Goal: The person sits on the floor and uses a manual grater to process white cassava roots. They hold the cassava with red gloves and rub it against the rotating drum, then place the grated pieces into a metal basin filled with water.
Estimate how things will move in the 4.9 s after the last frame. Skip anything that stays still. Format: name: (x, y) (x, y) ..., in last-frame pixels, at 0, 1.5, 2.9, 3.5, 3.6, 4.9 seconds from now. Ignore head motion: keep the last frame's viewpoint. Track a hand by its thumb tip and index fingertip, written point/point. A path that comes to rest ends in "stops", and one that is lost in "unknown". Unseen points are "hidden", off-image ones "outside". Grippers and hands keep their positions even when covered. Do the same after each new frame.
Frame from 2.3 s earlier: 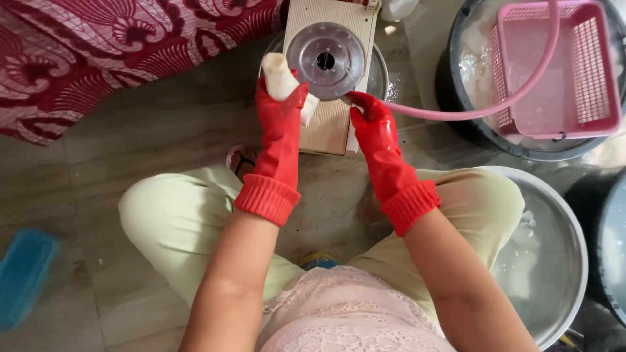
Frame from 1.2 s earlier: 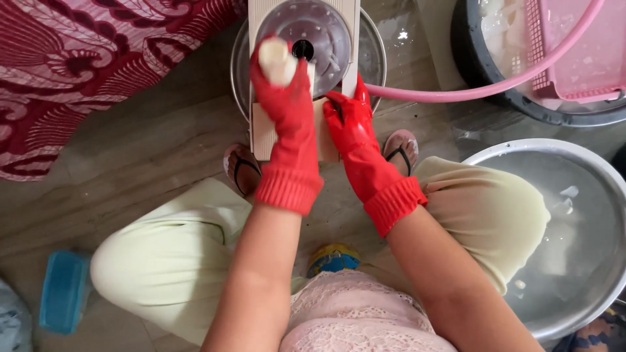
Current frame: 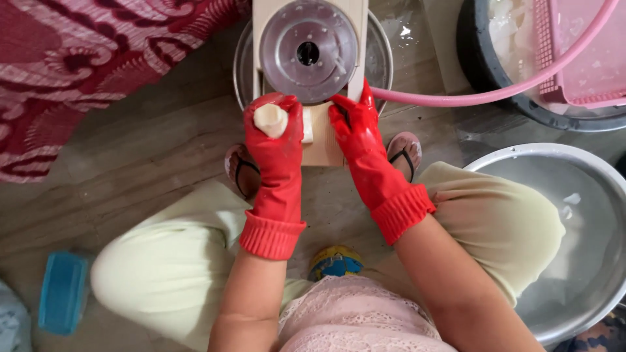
peeled white cassava root: (278, 121) (282, 92) (285, 99) (283, 96) (276, 60) (281, 64)
left hand: (299, 101)/(277, 98) (300, 73)/(272, 69) (304, 84)/(280, 75) (297, 79)/(275, 72) (299, 43)/(268, 36) (303, 48)/(262, 40)
right hand: (332, 106)/(352, 72) (333, 105)/(345, 76) (334, 107)/(331, 97) (335, 105)/(344, 79) (333, 108)/(330, 97) (337, 108)/(331, 99)

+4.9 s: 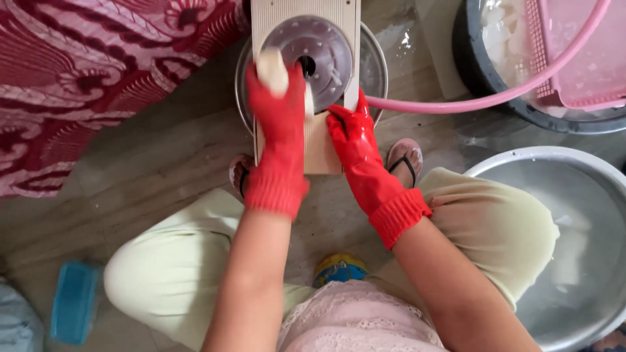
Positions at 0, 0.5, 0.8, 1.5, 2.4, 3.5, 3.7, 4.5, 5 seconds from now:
peeled white cassava root: (278, 77) (276, 66) (282, 117) (277, 71) (281, 116) (270, 82) (284, 128) (277, 140) (285, 149)
left hand: (297, 62)/(259, 55) (291, 53)/(261, 46) (298, 97)/(275, 90) (293, 58)/(262, 53) (296, 102)/(271, 93) (281, 63)/(249, 48) (297, 123)/(255, 98) (302, 128)/(272, 125) (318, 151)/(283, 135)

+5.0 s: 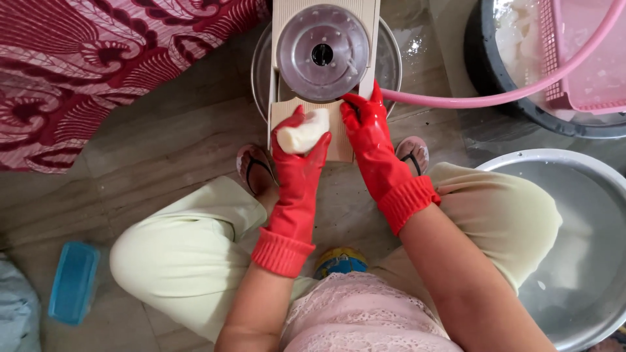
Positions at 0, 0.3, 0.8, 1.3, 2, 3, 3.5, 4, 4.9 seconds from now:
peeled white cassava root: (302, 132) (302, 128) (302, 99) (303, 121) (304, 89) (299, 118) (301, 124) (298, 116) (306, 60)
left hand: (334, 136)/(302, 118) (331, 122)/(305, 117) (331, 89)/(310, 88) (332, 110)/(311, 109) (335, 77)/(315, 76) (327, 109)/(307, 108) (327, 113)/(309, 111) (323, 103)/(302, 102) (327, 42)/(313, 44)
right hand: (341, 107)/(340, 96) (341, 107)/(342, 93) (346, 105)/(341, 96) (346, 100)/(344, 89) (346, 105)/(343, 95) (346, 103)/(340, 93) (343, 104)/(338, 93) (346, 104)/(351, 80) (348, 104)/(341, 96)

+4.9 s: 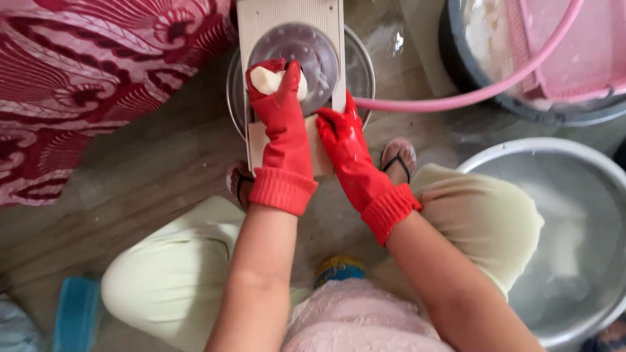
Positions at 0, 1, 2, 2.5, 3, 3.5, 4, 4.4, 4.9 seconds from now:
peeled white cassava root: (274, 82) (272, 109) (276, 126) (275, 138) (277, 143) (270, 79) (274, 125) (273, 89) (273, 81)
left hand: (293, 63)/(279, 66) (296, 94)/(279, 94) (302, 114)/(282, 113) (303, 125)/(282, 124) (307, 132)/(282, 133) (290, 76)/(261, 38) (286, 109)/(280, 107) (286, 70)/(272, 70) (287, 62)/(271, 62)

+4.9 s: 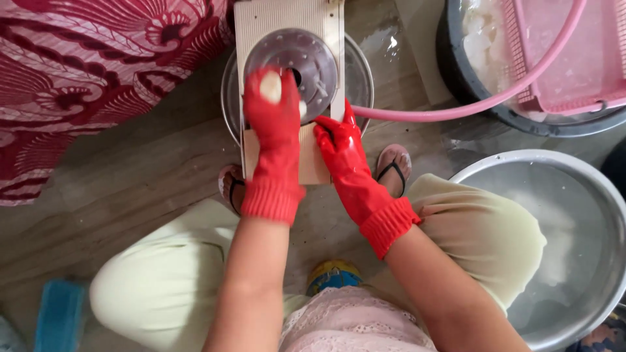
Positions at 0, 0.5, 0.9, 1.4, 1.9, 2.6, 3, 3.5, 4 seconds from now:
peeled white cassava root: (273, 90) (274, 85) (271, 75) (273, 73) (269, 86) (276, 102) (276, 71) stops
left hand: (287, 71)/(271, 71) (288, 68)/(274, 63) (281, 58)/(271, 57) (284, 55)/(269, 50) (279, 69)/(267, 70) (290, 86)/(276, 86) (288, 57)/(279, 52) (283, 55)/(277, 55) (288, 58)/(282, 58)

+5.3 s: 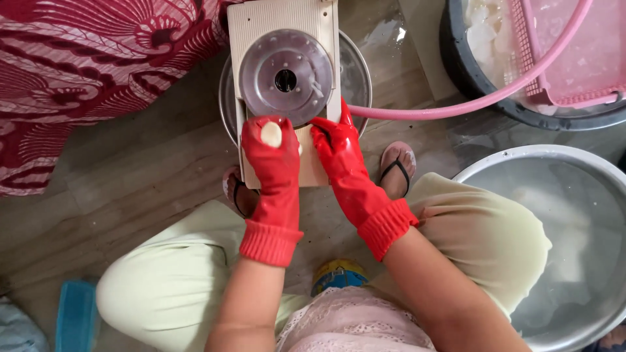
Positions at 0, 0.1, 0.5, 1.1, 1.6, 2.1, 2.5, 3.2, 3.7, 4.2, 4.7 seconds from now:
peeled white cassava root: (273, 135) (272, 123) (272, 131) (274, 133) (273, 136) (273, 139) (268, 97) (274, 132) (264, 109) (275, 159) (280, 145)
left hand: (284, 120)/(276, 122) (280, 108)/(272, 109) (283, 114)/(274, 110) (287, 118)/(282, 115) (285, 123)/(277, 118) (285, 124)/(279, 120) (283, 86)/(271, 79) (288, 120)/(279, 115) (267, 79)/(256, 78) (284, 176)/(269, 149) (294, 158)/(284, 136)

